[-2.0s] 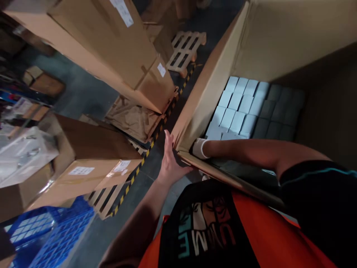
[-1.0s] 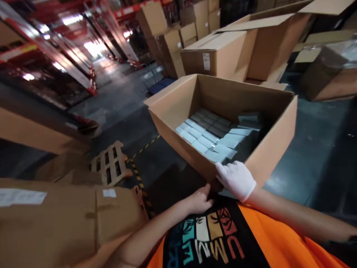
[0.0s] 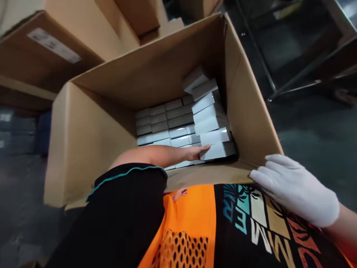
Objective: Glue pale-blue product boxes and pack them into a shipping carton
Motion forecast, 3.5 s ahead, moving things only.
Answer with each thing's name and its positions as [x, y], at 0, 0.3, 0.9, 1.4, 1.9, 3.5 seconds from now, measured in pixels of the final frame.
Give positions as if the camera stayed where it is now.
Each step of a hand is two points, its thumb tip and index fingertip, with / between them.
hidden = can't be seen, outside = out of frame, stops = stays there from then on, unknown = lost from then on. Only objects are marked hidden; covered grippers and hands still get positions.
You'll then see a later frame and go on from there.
pale-blue product box: [216, 151] [221, 151] [232, 152] [239, 150] [231, 151] [229, 157]
pale-blue product box: [214, 137] [214, 137] [214, 137] [214, 137] [214, 137] [225, 143]

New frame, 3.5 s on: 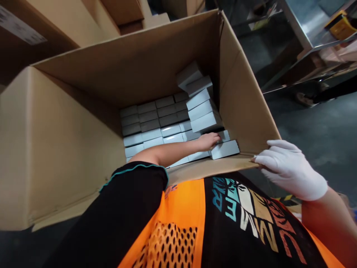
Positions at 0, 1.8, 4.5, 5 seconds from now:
pale-blue product box: [201, 111] [214, 116] [210, 116] [210, 116]
pale-blue product box: [189, 74] [189, 74] [201, 76] [200, 84]
left hand: [215, 142]/[219, 138] [215, 125]/[213, 118] [201, 89]/[198, 75] [196, 93]/[194, 86]
right hand: [261, 156]/[256, 163] [260, 158]/[256, 164] [265, 160]/[256, 164] [266, 161]/[255, 163]

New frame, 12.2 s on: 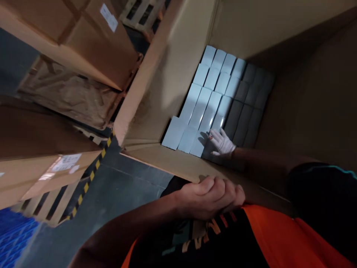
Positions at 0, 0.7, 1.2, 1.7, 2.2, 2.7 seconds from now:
pale-blue product box: [174, 132] [174, 132] [177, 133] [174, 136] [176, 139] [179, 138]
left hand: [233, 196]/[235, 185] [201, 178]/[188, 170] [200, 173]/[193, 169] [196, 169]/[196, 171] stops
right hand: [212, 153]/[210, 137] [194, 150]/[185, 142] [191, 142]/[182, 135] [178, 132]/[175, 134] [178, 137]/[176, 137] [180, 146]/[175, 142]

